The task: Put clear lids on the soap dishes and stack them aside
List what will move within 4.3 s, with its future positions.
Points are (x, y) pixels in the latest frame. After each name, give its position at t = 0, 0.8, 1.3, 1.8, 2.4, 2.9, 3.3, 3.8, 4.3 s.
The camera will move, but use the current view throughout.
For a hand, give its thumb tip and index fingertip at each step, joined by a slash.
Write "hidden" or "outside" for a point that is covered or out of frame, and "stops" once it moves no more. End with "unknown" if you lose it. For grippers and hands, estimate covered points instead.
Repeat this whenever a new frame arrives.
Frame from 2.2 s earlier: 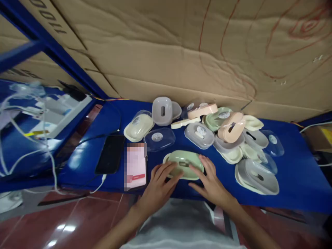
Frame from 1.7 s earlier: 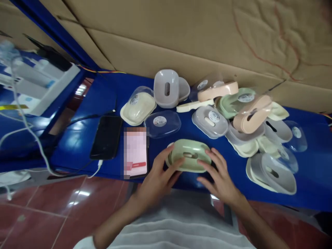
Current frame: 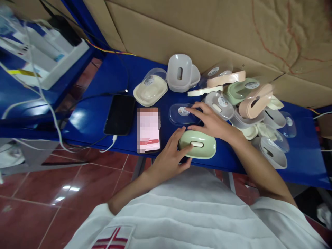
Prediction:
green soap dish: (198, 145) (206, 145) (213, 151) (264, 152) (313, 154) stops
clear lid: (184, 113) (201, 141) (207, 147) (257, 149) (318, 152) stops
grey soap dish: (273, 153) (273, 153) (273, 153) (273, 153) (271, 157) (232, 151) (211, 142) (208, 144) (209, 150)
clear lid: (280, 140) (280, 140) (280, 140) (280, 140) (280, 140) (280, 140) (280, 140) (275, 147) (244, 153)
left hand: (189, 156)/(194, 147) (192, 157)/(192, 133) (193, 160)/(196, 137) (193, 157)/(201, 144) (195, 159)/(201, 154) (199, 165)/(209, 152) (194, 158)/(203, 151) (194, 159)/(199, 152) (194, 161)/(200, 143)
right hand: (189, 127)/(183, 109) (206, 158)/(200, 151) (204, 161)/(205, 145) unknown

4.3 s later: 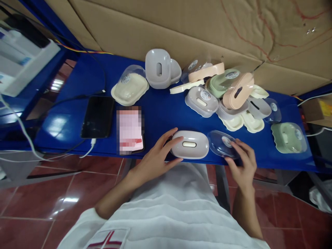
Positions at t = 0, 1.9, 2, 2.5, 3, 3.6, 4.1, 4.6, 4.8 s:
grey soap dish: (189, 145) (303, 136) (303, 133) stops
clear lid: (224, 145) (308, 133) stops
grey soap dish: (201, 102) (201, 102) (201, 102) (199, 99) (188, 127) (192, 121) (200, 114) (200, 118) (200, 118)
cream soap dish base: hidden hidden hidden hidden (187, 138) (189, 136) (187, 145) stops
clear lid: (203, 97) (203, 97) (203, 97) (201, 94) (190, 115) (193, 110) (190, 102) stops
grey soap dish: (230, 111) (230, 111) (230, 111) (230, 111) (230, 111) (230, 111) (230, 111) (228, 115) (212, 122)
left hand: (179, 157)/(183, 138) (180, 155)/(185, 146) (180, 155)/(185, 146) (180, 155)/(186, 147) (179, 147)/(179, 128) (177, 149)/(180, 144) (179, 155)/(180, 157) (181, 155)/(184, 151) (181, 155)/(185, 144)
right hand: (224, 156)/(231, 142) (322, 145)/(317, 133) (321, 140)/(328, 131) (199, 112)/(206, 93) (198, 123)/(195, 109) (195, 131)/(188, 123) (207, 125)/(200, 116) (226, 124)/(228, 115) (208, 139)/(207, 130)

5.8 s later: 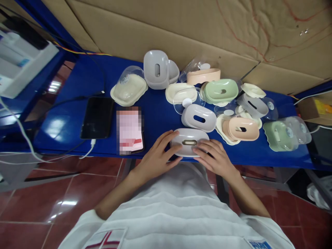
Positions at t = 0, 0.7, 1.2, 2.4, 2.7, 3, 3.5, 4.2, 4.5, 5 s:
grey soap dish: (199, 118) (199, 118) (199, 118) (199, 118) (199, 118) (199, 118) (199, 118) (199, 118) (199, 118) (205, 122)
grey soap dish: (190, 142) (194, 141) (191, 142) (190, 144) (190, 145) (190, 146) (189, 146) (289, 96) (284, 98) (289, 101)
clear lid: (225, 111) (225, 111) (225, 111) (243, 126) (201, 142) (193, 141) (191, 144) (294, 93) (287, 95) (294, 98)
left hand: (179, 156)/(182, 148) (182, 156)/(187, 148) (180, 156)/(185, 149) (182, 158)/(183, 150) (181, 157)/(189, 145) (182, 157)/(186, 145) (180, 158)/(182, 148) (181, 157)/(188, 147) (180, 154)/(187, 145) (187, 144)/(198, 134)
right hand: (197, 156)/(193, 150) (202, 155)/(198, 146) (200, 158)/(197, 149) (257, 135)/(259, 132) (214, 150)/(215, 150) (209, 151)/(217, 134) (196, 158)/(194, 144) (274, 109)/(306, 92) (281, 91)/(294, 97) (252, 139)/(252, 125)

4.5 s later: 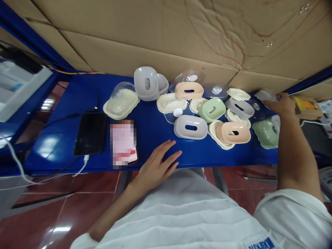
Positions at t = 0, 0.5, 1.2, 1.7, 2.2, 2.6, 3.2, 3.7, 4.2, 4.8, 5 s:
grey soap dish: (190, 127) (193, 128) (161, 131) (161, 131) (161, 131) (161, 131) (161, 131) (161, 131) (161, 131) (161, 131) (161, 126)
clear lid: (179, 112) (179, 112) (179, 112) (179, 112) (198, 128) (207, 135) (189, 146) (188, 149) (262, 108) (280, 100) (284, 98)
peach soap dish: (236, 133) (235, 133) (206, 143) (193, 154) (189, 156) (189, 156) (187, 152) (187, 153) (259, 112) (278, 103) (282, 101)
cream soap dish base: (217, 136) (217, 136) (199, 148) hidden hidden hidden hidden hidden hidden hidden hidden
left hand: (174, 161)/(180, 152) (180, 150)/(190, 140) (177, 160)/(188, 155) (184, 164)/(189, 160) (181, 166)/(185, 163) (180, 166)/(185, 163) (180, 163)/(178, 146) (180, 162)/(181, 143) (175, 164)/(180, 154) (166, 153)/(170, 145) (164, 151)/(169, 141)
right hand: (263, 92)/(276, 96) (242, 139)/(240, 127) (204, 156)/(201, 148) (202, 158)/(193, 151) (212, 129)/(208, 129) (208, 146)/(212, 131) (200, 165)/(197, 149) (191, 166)/(190, 153) (254, 128)/(275, 114) unknown

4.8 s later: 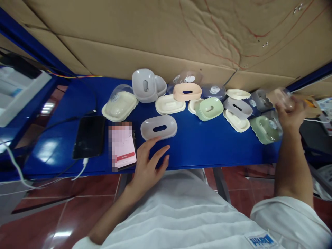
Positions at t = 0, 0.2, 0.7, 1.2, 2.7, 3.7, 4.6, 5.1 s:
grey soap dish: (159, 128) (160, 128) (166, 131) (170, 135) (160, 125) (153, 127) stops
green soap dish: (210, 109) (210, 109) (210, 109) (210, 109) (204, 130) (220, 138) (180, 147) (175, 151)
cream soap dish base: (193, 107) (193, 107) (193, 107) (193, 107) (193, 107) (196, 120) (182, 147) (179, 149)
clear lid: (188, 79) (188, 79) (188, 79) (188, 79) (188, 79) (188, 79) (188, 79) (194, 100)
left hand: (165, 155)/(169, 146) (164, 152)/(168, 142) (168, 152)/(173, 142) (168, 153)/(174, 144) (169, 147)/(177, 132) (199, 149)/(197, 130) (179, 160)/(181, 152) (176, 159)/(178, 148)

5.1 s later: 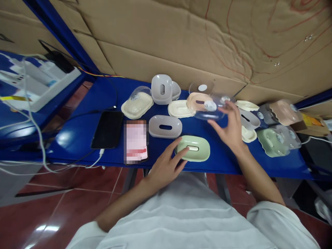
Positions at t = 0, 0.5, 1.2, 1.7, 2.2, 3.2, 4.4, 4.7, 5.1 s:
grey soap dish: (165, 127) (165, 127) (165, 127) (165, 127) (165, 127) (180, 133) (190, 143) stops
green soap dish: (193, 149) (195, 149) (199, 151) (302, 135) (298, 134) stops
clear lid: (207, 107) (195, 143) (200, 150) (308, 134) (304, 134) stops
cream soap dish base: (248, 134) (248, 134) (248, 134) (248, 134) (248, 134) (208, 140) (191, 144) stops
grey soap dish: (248, 119) (248, 119) (248, 119) (248, 119) (248, 119) (248, 119) (231, 117) (235, 126) (235, 126)
left hand: (184, 160)/(188, 149) (185, 160)/(187, 144) (186, 162)/(188, 147) (185, 160)/(189, 149) (186, 161)/(189, 153) (181, 146)/(186, 139) (182, 155)/(184, 149) stops
right hand: (209, 121)/(217, 107) (202, 162)/(205, 148) (202, 167)/(203, 147) (291, 139)/(319, 137) (290, 139)/(320, 136) (209, 155)/(211, 138) (224, 118)/(230, 107) (219, 108)/(224, 96) (227, 104)/(229, 97)

